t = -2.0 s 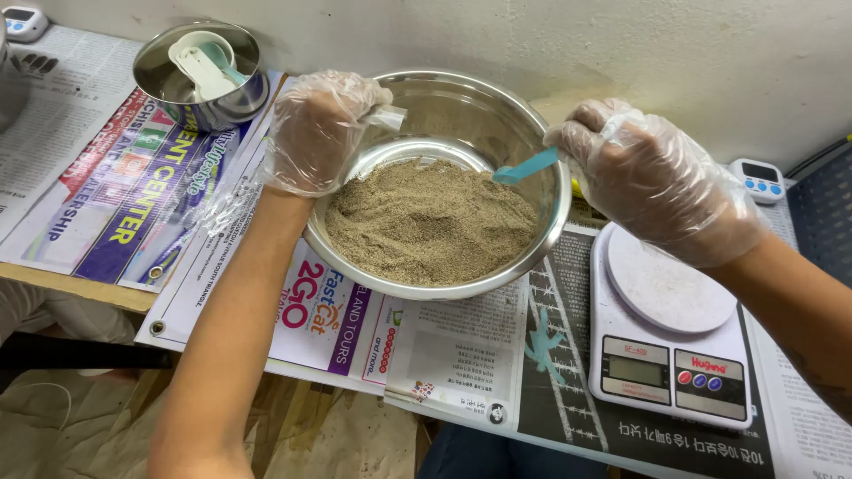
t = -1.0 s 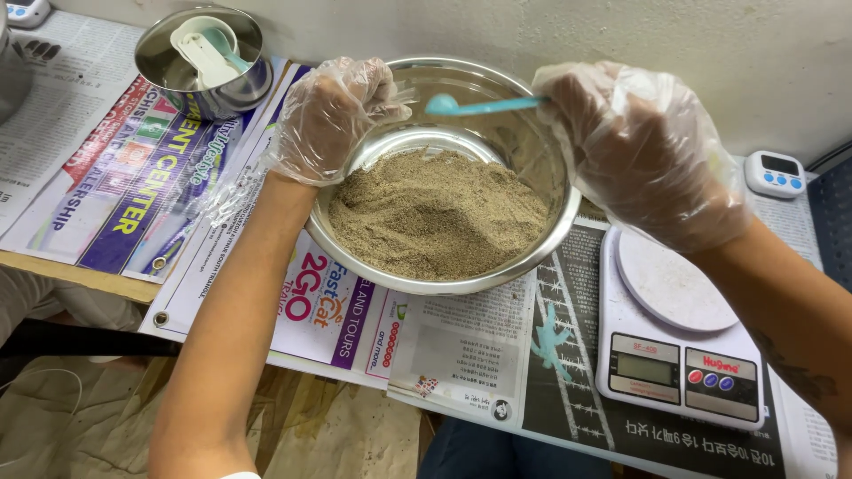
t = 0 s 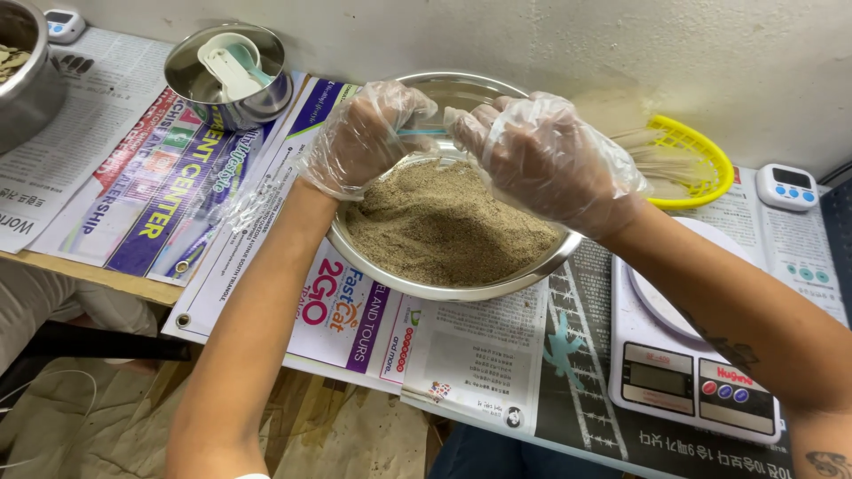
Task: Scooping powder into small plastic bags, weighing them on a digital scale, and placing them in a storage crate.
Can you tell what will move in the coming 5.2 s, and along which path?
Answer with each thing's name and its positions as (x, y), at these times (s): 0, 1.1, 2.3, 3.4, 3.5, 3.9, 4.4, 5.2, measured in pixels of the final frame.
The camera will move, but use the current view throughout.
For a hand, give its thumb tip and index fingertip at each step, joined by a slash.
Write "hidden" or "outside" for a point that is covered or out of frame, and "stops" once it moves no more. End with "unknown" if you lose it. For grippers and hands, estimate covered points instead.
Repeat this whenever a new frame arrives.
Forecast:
light blue measuring spoon: (426, 132) (521, 116) (496, 165) (511, 127) (512, 110) (477, 80) (471, 15) (578, 15)
small clear plastic bag: (415, 130) (409, 101) (417, 112) (418, 112) (417, 111) (413, 113) (416, 88) (470, 92)
left hand: (403, 114)/(432, 143) (412, 121)/(357, 78) (412, 120)/(385, 90) (419, 130)/(401, 93) (420, 136)/(396, 79) (435, 143)/(417, 110) (373, 48)/(444, 95) (432, 54)/(501, 103)
right hand: (499, 121)/(457, 114) (542, 110)/(545, 109) (510, 155)/(502, 158) (554, 100)/(538, 108) (562, 81)/(544, 91) (531, 47)/(512, 58) outside/(544, 15) outside/(638, 3)

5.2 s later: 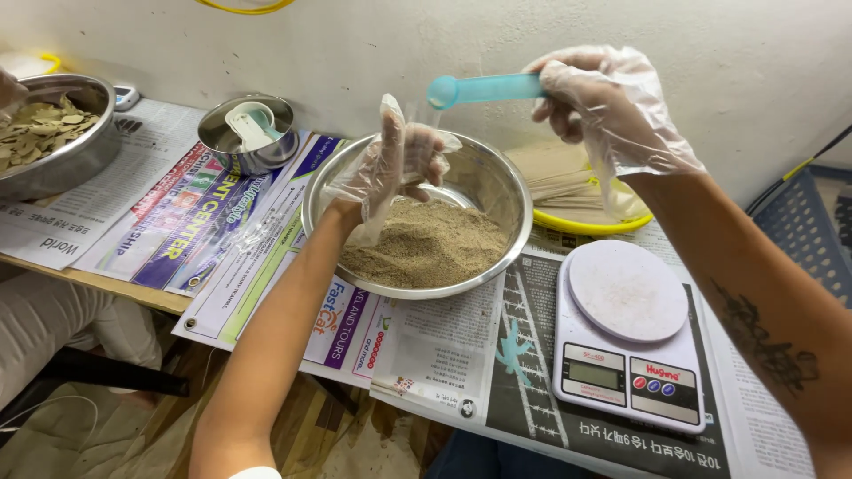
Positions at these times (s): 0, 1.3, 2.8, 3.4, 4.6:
light blue measuring spoon: (487, 89) (478, 189) (464, 91) (425, 76) (423, 93)
small clear plastic bag: (418, 141) (420, 164) (381, 161) (377, 147) (380, 155)
left hand: (383, 115)/(448, 150) (425, 189)/(392, 160) (343, 126)/(406, 174) (329, 115)/(407, 155) (324, 116)/(409, 157)
right hand: (541, 72)/(526, 81) (505, 173)/(495, 180) (500, 62)/(486, 78) (461, 55)/(470, 101) (459, 63)/(441, 78)

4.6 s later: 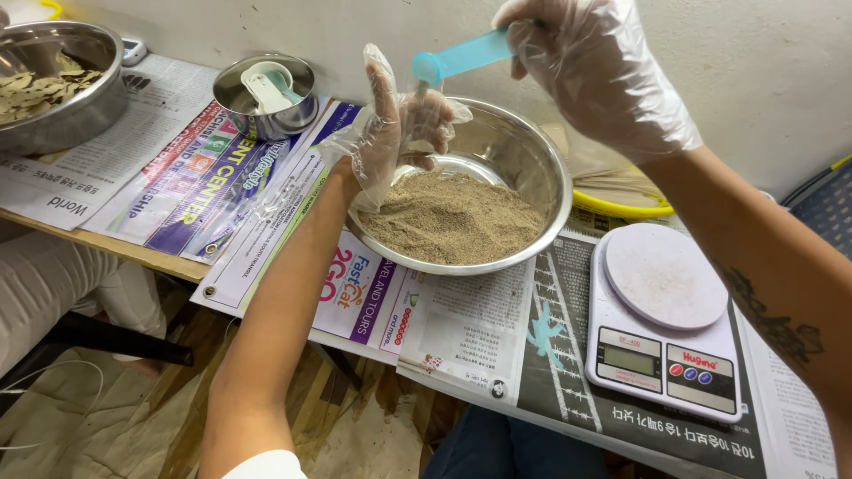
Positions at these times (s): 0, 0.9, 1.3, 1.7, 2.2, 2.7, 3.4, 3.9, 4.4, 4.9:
light blue measuring spoon: (465, 56) (513, 216) stops
small clear plastic bag: (422, 120) (498, 135) (620, 172) (710, 216) (680, 239) (674, 254) (645, 273) (652, 292) (656, 275) (649, 299)
left hand: (366, 73)/(450, 124) (493, 87)/(519, 87) (639, 145)/(652, 142) (740, 233)/(713, 214) (693, 234)/(678, 243) (678, 253)/(660, 262) (655, 227)/(640, 240) (667, 238)/(650, 250) (655, 236)/(647, 247) (661, 239)/(648, 238)
right hand: (524, 16)/(501, 33) (552, 219)/(551, 221) (647, 209)/(637, 186) (755, 212)/(750, 215) (761, 233)/(737, 214) (707, 259)/(736, 216) (743, 248)/(724, 227) (697, 281)/(687, 248) (733, 261)/(702, 239) (689, 275)/(685, 246)

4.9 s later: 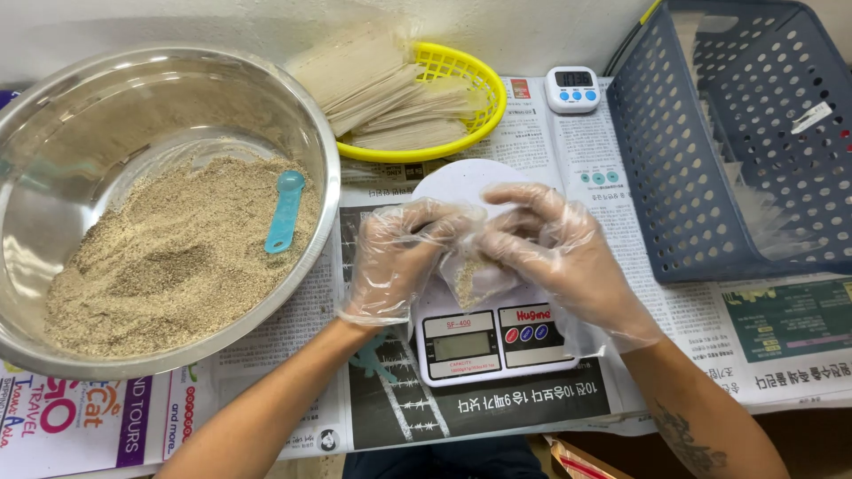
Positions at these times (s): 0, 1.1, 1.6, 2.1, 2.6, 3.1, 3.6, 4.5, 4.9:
small clear plastic bag: (469, 266) (487, 238) (474, 235) (472, 230) (472, 230) (472, 230) (472, 230) (470, 240) (448, 237)
left hand: (457, 196)/(448, 193) (450, 203)/(436, 172) (462, 232)/(462, 219) (444, 204)/(437, 165) (457, 227)/(444, 179) (454, 224)/(440, 186) (451, 222)/(441, 187) (438, 205)/(434, 177) (442, 220)/(406, 155)
right hand: (485, 247)/(480, 204) (495, 223)/(511, 212) (502, 211)/(509, 219) (536, 185)/(534, 172) (502, 335)/(517, 247) (500, 337)/(542, 246) (496, 180)/(492, 156) (472, 231)/(482, 186) (477, 223)/(480, 202)

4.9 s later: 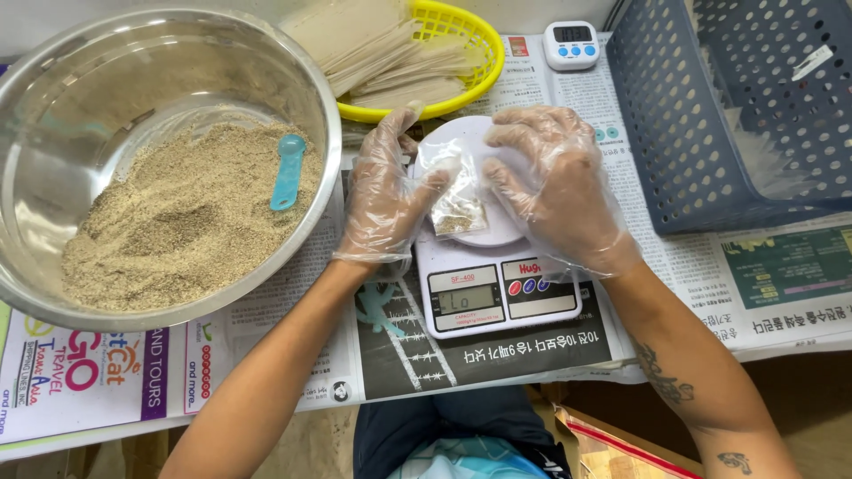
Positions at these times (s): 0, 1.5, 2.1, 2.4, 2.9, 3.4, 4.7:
small clear plastic bag: (453, 190) (459, 199) (461, 212) (453, 218) (456, 224) (482, 232) outside
left hand: (446, 172)/(408, 110) (412, 193)/(423, 208) (430, 164)/(419, 206) (426, 168)/(418, 205) (443, 169)/(431, 194) (484, 190)/(465, 148) (772, 188)/(778, 202)
right hand: (480, 173)/(483, 153) (504, 173)/(481, 142) (497, 177)/(465, 176) (485, 202)/(453, 170) (487, 226)/(460, 182) (518, 250)/(483, 192) outside

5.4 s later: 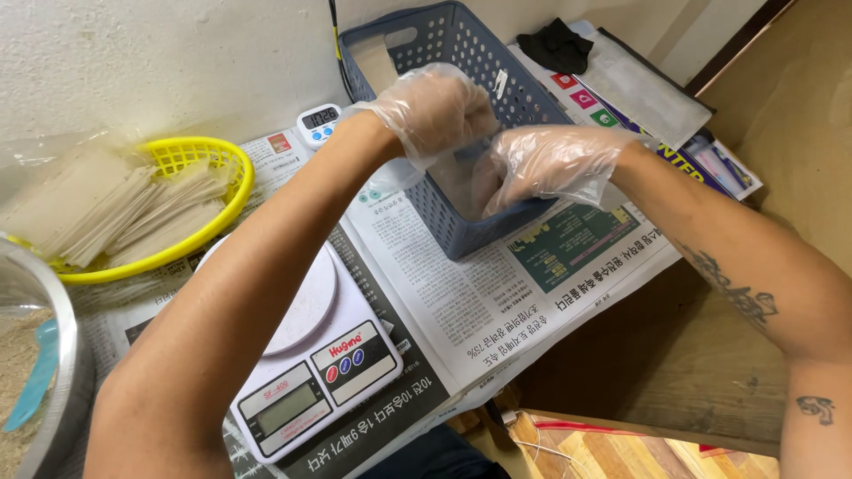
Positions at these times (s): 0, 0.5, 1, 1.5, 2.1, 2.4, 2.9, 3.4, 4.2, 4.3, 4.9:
small clear plastic bag: (482, 184) (469, 194) (472, 200) (473, 196) hidden hidden hidden hidden hidden hidden hidden
left hand: (486, 128)/(477, 139) (481, 75)/(446, 102) (461, 114)/(453, 138) (468, 147)/(469, 160) (491, 142)/(487, 156) (437, 62)/(429, 81) (366, 90)/(381, 81) (387, 123)/(373, 125) (309, 103)/(306, 129) (247, 58)/(250, 109) (112, 149)/(108, 166)
right hand: (496, 212)/(487, 217) (493, 214)/(474, 222) (489, 217)/(474, 223) (484, 219)/(488, 222) (487, 122)/(499, 177) (435, 117)/(464, 156) (453, 108)/(455, 140) (405, 98)/(418, 121) (292, 99)/(278, 44) (275, 112)/(261, 81) (173, 181)/(175, 172)

